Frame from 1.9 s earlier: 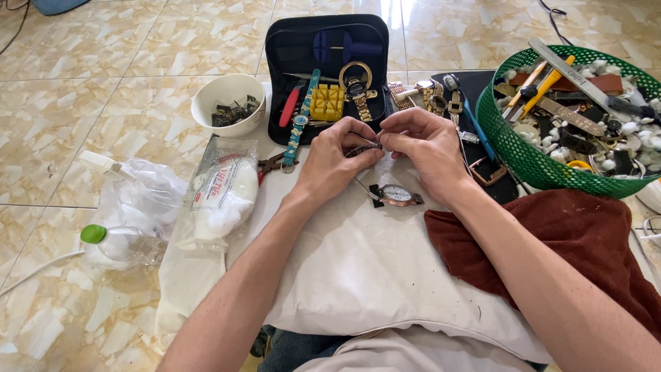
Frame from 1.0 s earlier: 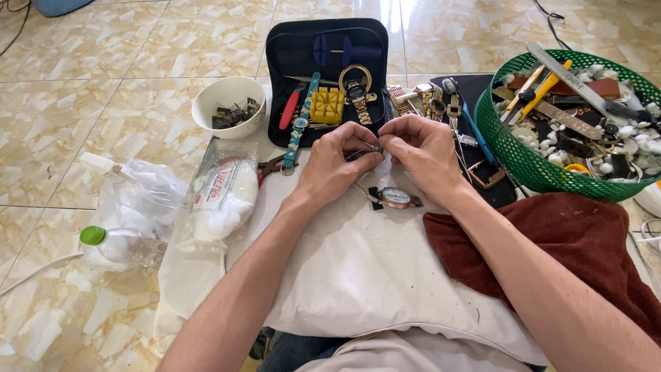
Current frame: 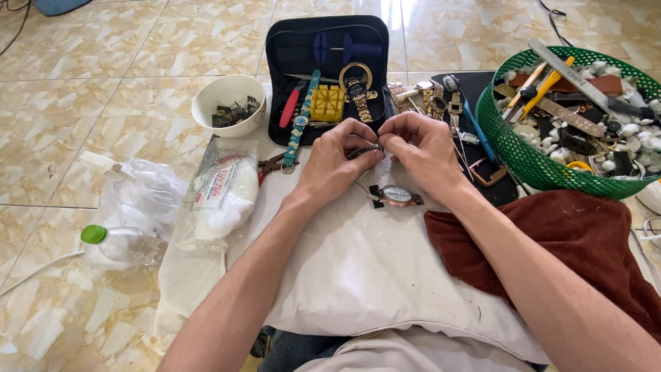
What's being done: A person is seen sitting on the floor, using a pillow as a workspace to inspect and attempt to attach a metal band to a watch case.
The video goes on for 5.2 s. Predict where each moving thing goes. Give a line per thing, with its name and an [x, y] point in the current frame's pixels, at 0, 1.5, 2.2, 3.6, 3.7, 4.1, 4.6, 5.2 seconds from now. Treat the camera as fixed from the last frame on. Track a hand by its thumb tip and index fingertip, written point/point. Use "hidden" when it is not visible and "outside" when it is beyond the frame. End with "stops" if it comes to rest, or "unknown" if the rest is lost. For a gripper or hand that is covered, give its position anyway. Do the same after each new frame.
wristwatch with metal link band: [395, 193] [383, 194] [394, 166] [387, 146] stops
left hand: [379, 159]/[375, 143] [363, 137]/[359, 126] [367, 139]/[366, 127] [369, 145]/[371, 136] stops
right hand: [384, 141]/[380, 133] [385, 200]/[381, 181] [393, 154]/[389, 141] [384, 152]/[384, 132] [384, 152]/[384, 133] [383, 153]/[384, 134] [384, 152]/[383, 133] [386, 153]/[389, 135]

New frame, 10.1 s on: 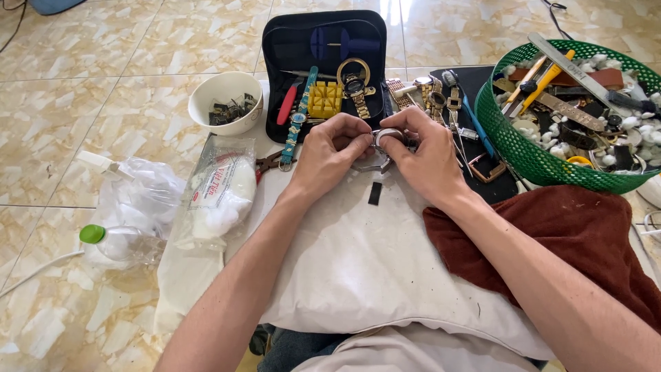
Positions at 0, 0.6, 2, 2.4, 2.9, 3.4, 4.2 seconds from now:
left hand: [369, 139]/[373, 132] [369, 139]/[370, 132] [369, 139]/[371, 132] [369, 139]/[372, 132] [371, 142]/[372, 133] [373, 144]/[374, 135] [378, 153]/[376, 139]

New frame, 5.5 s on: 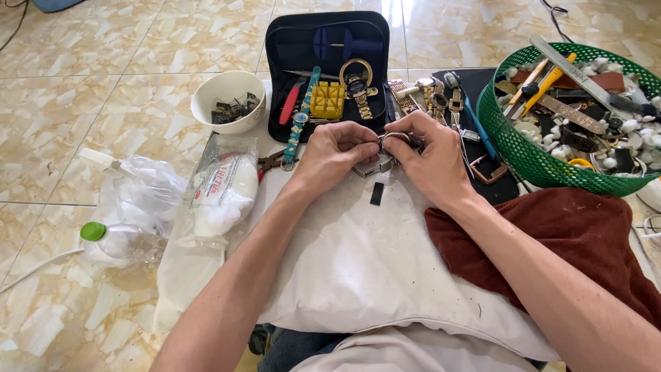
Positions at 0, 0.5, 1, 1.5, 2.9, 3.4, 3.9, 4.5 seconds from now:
left hand: [378, 148]/[378, 139] [379, 147]/[377, 137] [379, 147]/[379, 136] [378, 147]/[376, 135] [383, 161]/[387, 115] [383, 162]/[388, 119] [378, 158]/[379, 119] [381, 162]/[384, 114]
right hand: [388, 143]/[385, 128] [385, 140]/[382, 126] [399, 148]/[385, 123] [393, 144]/[386, 123] [392, 138]/[389, 119] [395, 136]/[396, 116] [396, 135]/[396, 124] [411, 126]/[405, 121]

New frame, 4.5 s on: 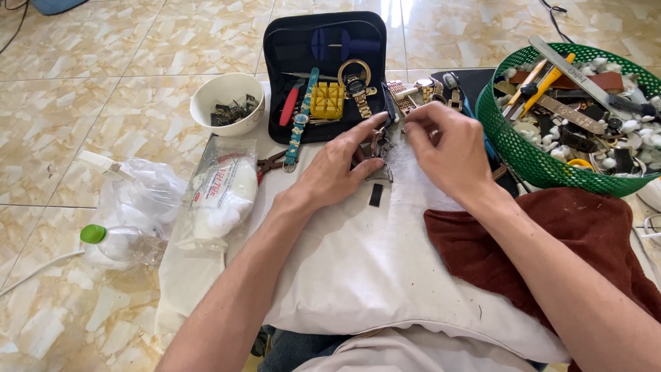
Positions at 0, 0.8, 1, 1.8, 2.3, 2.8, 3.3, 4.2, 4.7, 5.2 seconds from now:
metal tweezers: [403, 121] [413, 130] [409, 136] [409, 161] [409, 161] [409, 162] [401, 162] [392, 160] [390, 160] [414, 150]
left hand: [381, 163]/[384, 114] [387, 164]/[388, 119] [386, 164]/[389, 119] [382, 167]/[387, 119] [382, 170]/[386, 121] [381, 171]/[386, 121] [383, 169]/[394, 120] stops
right hand: [411, 126]/[405, 121] [425, 142]/[433, 137] [413, 151]/[416, 141] [399, 164]/[396, 160] [400, 164]/[397, 161] [400, 162]/[397, 163] [398, 160]/[400, 167] [398, 160]/[400, 169] [399, 160]/[402, 173] [401, 151]/[403, 139]

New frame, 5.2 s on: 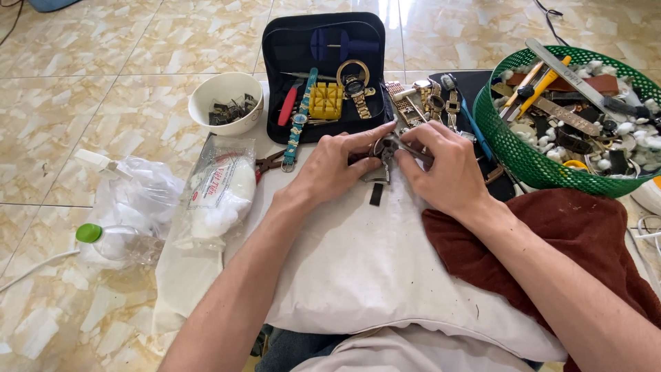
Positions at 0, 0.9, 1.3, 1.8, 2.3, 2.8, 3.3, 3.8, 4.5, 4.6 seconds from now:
metal tweezers: [413, 151] [413, 130] [413, 129] [410, 128] [406, 133] [415, 130] stops
left hand: [381, 165]/[394, 121] [378, 156]/[383, 144] [377, 155]/[384, 143] [377, 148]/[380, 140] [366, 142]/[371, 139] [363, 138]/[370, 137] [365, 139]/[371, 137] [360, 136]/[367, 135] [373, 146]/[373, 136] [372, 147]/[373, 136]
right hand: [400, 151]/[402, 140] [394, 145]/[394, 136] [393, 143]/[397, 135] [400, 136]/[399, 132] [406, 154]/[396, 138] [406, 146]/[400, 134] [405, 149]/[401, 139] [405, 142]/[401, 140] [399, 148]/[396, 141] [399, 147]/[396, 140]

